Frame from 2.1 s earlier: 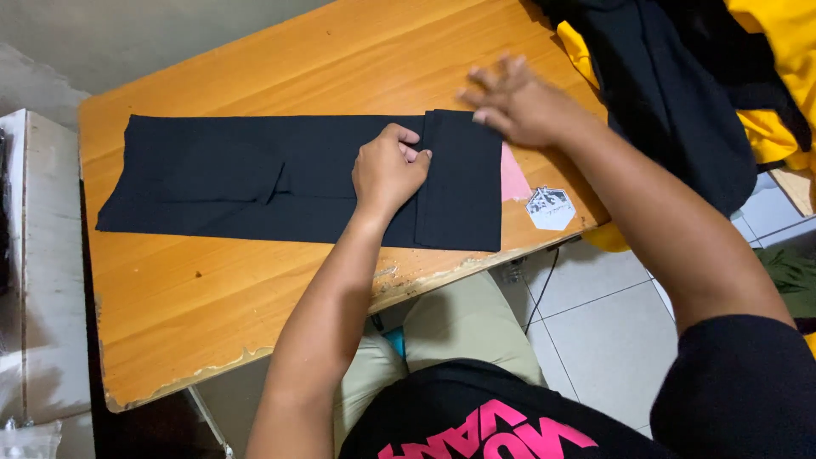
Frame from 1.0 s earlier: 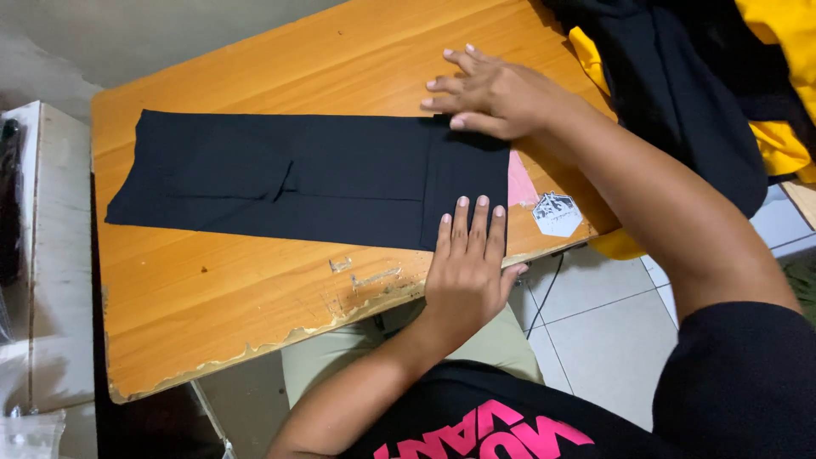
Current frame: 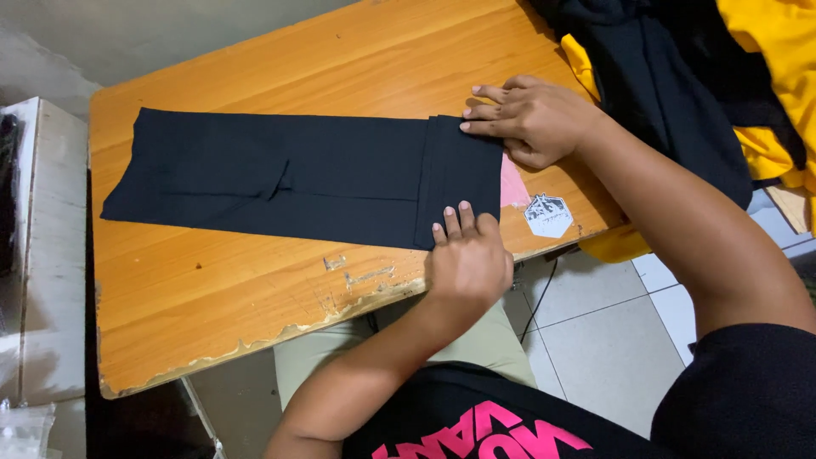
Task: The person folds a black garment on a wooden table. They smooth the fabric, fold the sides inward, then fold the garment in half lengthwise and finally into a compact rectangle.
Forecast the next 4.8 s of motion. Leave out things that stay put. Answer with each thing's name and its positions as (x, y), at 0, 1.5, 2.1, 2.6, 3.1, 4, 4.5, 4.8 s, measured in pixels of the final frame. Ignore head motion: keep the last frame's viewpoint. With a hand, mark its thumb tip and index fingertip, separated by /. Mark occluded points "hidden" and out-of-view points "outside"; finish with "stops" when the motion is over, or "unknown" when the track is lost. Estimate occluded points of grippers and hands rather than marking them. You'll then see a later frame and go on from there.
black garment: (309, 177) (317, 178) (354, 178) (285, 149) (282, 174) (310, 196) (305, 195) (301, 191)
left hand: (492, 250)/(479, 237) (494, 250)/(479, 200) (457, 176)/(478, 165) (165, 173)/(205, 167) (174, 201)/(176, 220) (203, 162)/(199, 177) (207, 171)/(197, 178) (205, 159)/(197, 163)
right hand: (508, 144)/(464, 129) (495, 129)/(472, 131) (506, 23)/(494, 31) (211, 49)/(238, 63) (226, 97)/(235, 101) (308, 109)/(316, 87) (302, 103)/(310, 83) (303, 112)/(311, 92)

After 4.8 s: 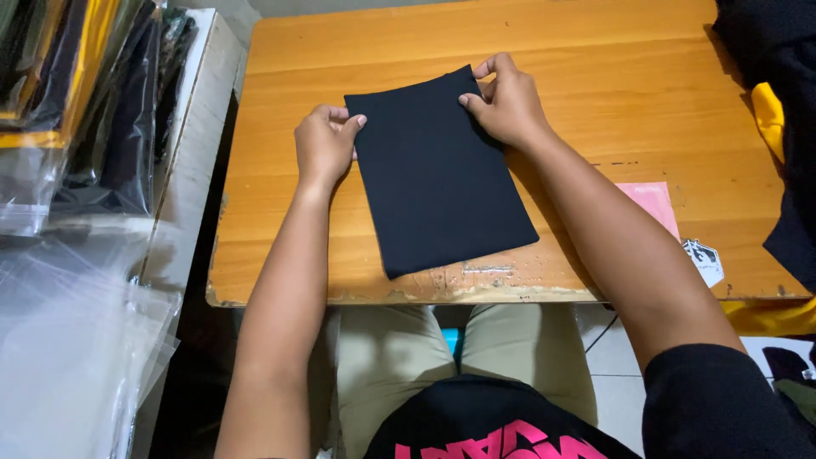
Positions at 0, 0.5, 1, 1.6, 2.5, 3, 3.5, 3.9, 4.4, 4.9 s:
left hand: (360, 116)/(348, 117) (368, 123)/(346, 117) (395, 114)/(359, 81) (445, 213)/(429, 162) (405, 208)/(421, 177) (474, 144)/(482, 104) (497, 133)/(511, 79) (485, 165)/(486, 109) (441, 136)/(431, 87) (435, 239)/(382, 187)
right hand: (465, 96)/(480, 79) (476, 90)/(500, 76) (411, 165)/(417, 97) (435, 185)/(430, 125) (447, 303)/(431, 236) (409, 299)/(387, 242) (407, 296)/(389, 239) (410, 293)/(392, 241) (453, 211)/(445, 204) (470, 245)/(472, 173)

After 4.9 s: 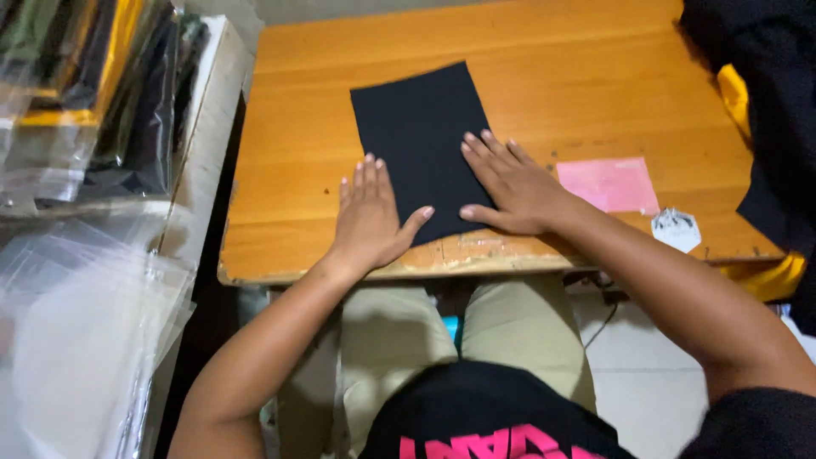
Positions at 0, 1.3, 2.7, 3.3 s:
black garment: (430, 153) (430, 153) (462, 219) (469, 217)
left hand: (430, 211)/(380, 166) (429, 226)/(405, 175) (424, 287)/(428, 213) (435, 281)/(427, 207)
right hand: (463, 216)/(463, 151) (449, 186)/(441, 138) (535, 286)/(488, 289) (521, 282)/(492, 267)

